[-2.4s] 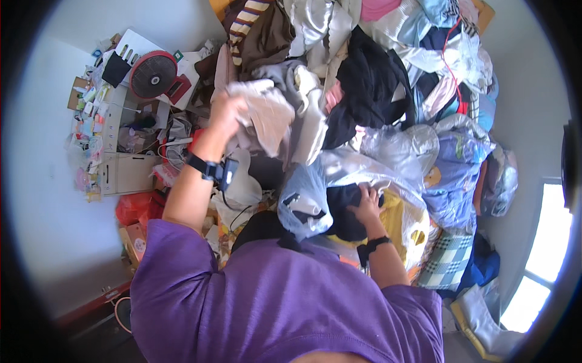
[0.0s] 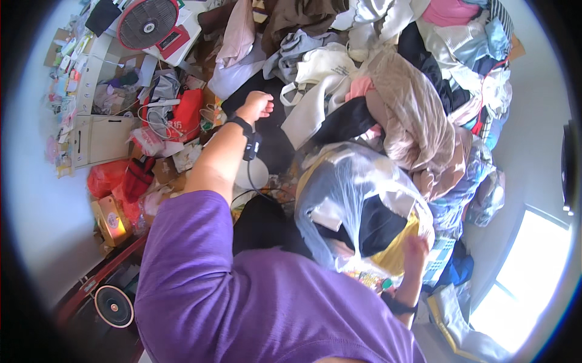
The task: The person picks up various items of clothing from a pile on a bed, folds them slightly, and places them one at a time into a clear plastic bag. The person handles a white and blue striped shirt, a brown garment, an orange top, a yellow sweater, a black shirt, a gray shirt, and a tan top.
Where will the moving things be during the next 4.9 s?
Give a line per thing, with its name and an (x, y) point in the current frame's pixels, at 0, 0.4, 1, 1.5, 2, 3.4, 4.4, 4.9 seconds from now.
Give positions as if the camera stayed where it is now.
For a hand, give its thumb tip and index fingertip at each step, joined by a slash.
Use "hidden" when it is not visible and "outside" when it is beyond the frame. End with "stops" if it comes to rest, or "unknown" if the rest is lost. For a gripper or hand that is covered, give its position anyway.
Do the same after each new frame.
gray sweatshirt: (296, 53) (297, 64) (275, 138) (260, 141) (160, 220) hidden (262, 238) (227, 226)
cream-white garment: (323, 66) (332, 67) (338, 144) (359, 144) (437, 104) (443, 151) stops
clear plastic bag: (362, 207) (361, 207) (356, 240) stops
left hand: (272, 93)/(272, 95) (315, 109)/(312, 110) (320, 189)/(333, 166) (292, 195)/(287, 170) (183, 199)/(181, 163) outside (165, 180)/(185, 153) (92, 170)/(105, 143)
right hand: (414, 238)/(415, 237) (405, 251)/(407, 249) (409, 193)/(402, 180) (305, 183)/(307, 167) (494, 129)/(479, 117) (449, 252)/(428, 216) (402, 187)/(358, 177) (426, 177)/(393, 169)

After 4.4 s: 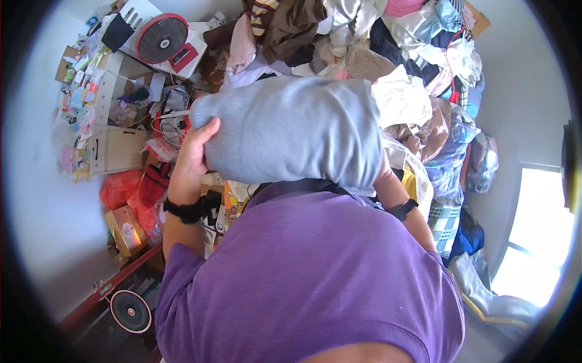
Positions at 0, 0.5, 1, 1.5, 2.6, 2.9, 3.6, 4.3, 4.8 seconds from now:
gray sweatshirt: (289, 132) (277, 94) (304, 176) (270, 114) (311, 129) (427, 149) (391, 186) (395, 179) (391, 173)
clear plastic bag: (406, 177) (406, 177) (406, 177) (406, 177) (406, 177) (406, 177) (406, 177) (361, 157) (363, 155)
left hand: (218, 120)/(226, 113) (161, 112)/(170, 100) (235, 219)/(223, 187) (162, 124)/(198, 120) (194, 145)/(205, 112) (352, 137)/(371, 121) (360, 188)/(356, 181) (354, 194)/(346, 189) (354, 158)/(350, 162)
right hand: (382, 126)/(348, 126) (384, 97)/(365, 104) (364, 201)/(348, 169) (376, 83)/(347, 92) (379, 133)/(372, 124) (484, 225)/(502, 203) (417, 216)/(427, 212) (391, 188)/(396, 176) (389, 186)/(392, 171)

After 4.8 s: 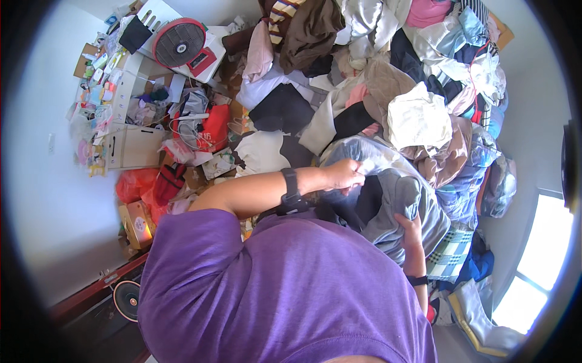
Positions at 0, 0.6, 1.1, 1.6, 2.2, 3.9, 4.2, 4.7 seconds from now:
tan quilted jacket: (423, 136) (423, 136) (423, 136) (423, 136) (423, 136) (432, 129) (429, 128) (427, 178)
gray sweatshirt: (402, 200) (392, 185) (375, 190) (381, 195) (382, 184) (437, 228) stops
clear plastic bag: (373, 180) (377, 182) (369, 178) (376, 186) (382, 177) (418, 227) stops
left hand: (363, 182)/(359, 185) (380, 222)/(387, 206) (350, 198)/(361, 176) (360, 208)/(372, 186) (339, 207)/(355, 195) (250, 146)/(252, 144) (250, 151)/(252, 150) (344, 154)/(354, 136)
right hand: (398, 213)/(403, 197) (337, 174)/(335, 170) (383, 188)/(394, 174) (382, 193)/(397, 177) (359, 181)/(369, 168) (420, 141)/(426, 141) (430, 134)/(431, 133) (335, 208)/(333, 204)

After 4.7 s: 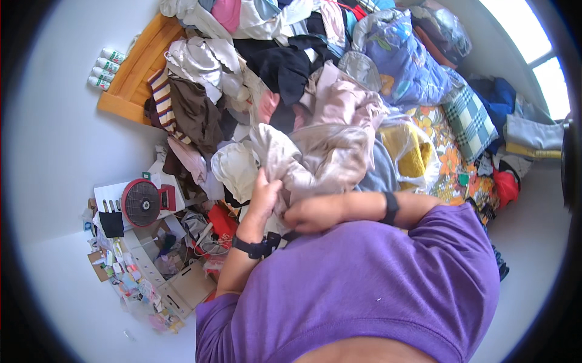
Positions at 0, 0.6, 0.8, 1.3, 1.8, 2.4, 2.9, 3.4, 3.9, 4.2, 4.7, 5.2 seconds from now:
tan quilted jacket: (327, 141) (304, 157) (312, 151) (298, 165) (230, 172) (289, 166) (299, 168) (277, 172) (280, 173) (304, 168) (272, 183) (299, 171)
left hand: (277, 182)/(273, 160) (239, 209)/(229, 197) (275, 201)/(274, 182) (253, 238)/(251, 202) (162, 213)/(156, 178) (327, 205)/(321, 196) (276, 149)/(282, 156) (273, 139)/(272, 137) (244, 189)/(247, 189) (248, 184)/(256, 181) (199, 207)/(197, 204) (273, 219)/(273, 219)
right hand: (301, 226)/(299, 224) (316, 178)/(324, 173) (288, 234)/(284, 223) (364, 123)/(354, 135) (358, 6)/outside (335, 205)/(340, 198) (299, 132)/(305, 133) (275, 116)/(265, 111) (303, 179)/(295, 167) unknown

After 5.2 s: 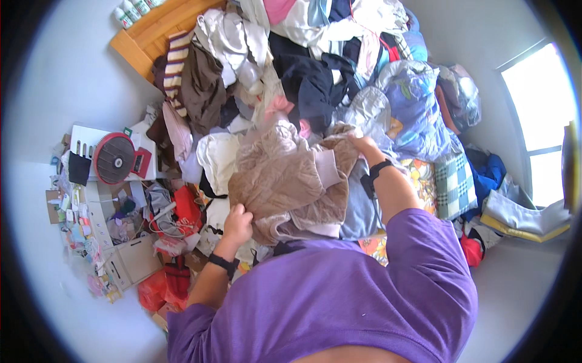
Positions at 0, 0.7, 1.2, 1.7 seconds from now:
left hand: (248, 220)/(248, 220) (232, 210)/(228, 199) (251, 212)/(258, 186) (258, 174)/(260, 170)
right hand: (347, 133)/(359, 141) (324, 180)/(324, 181) (380, 179)/(367, 162) (360, 175)/(345, 157)

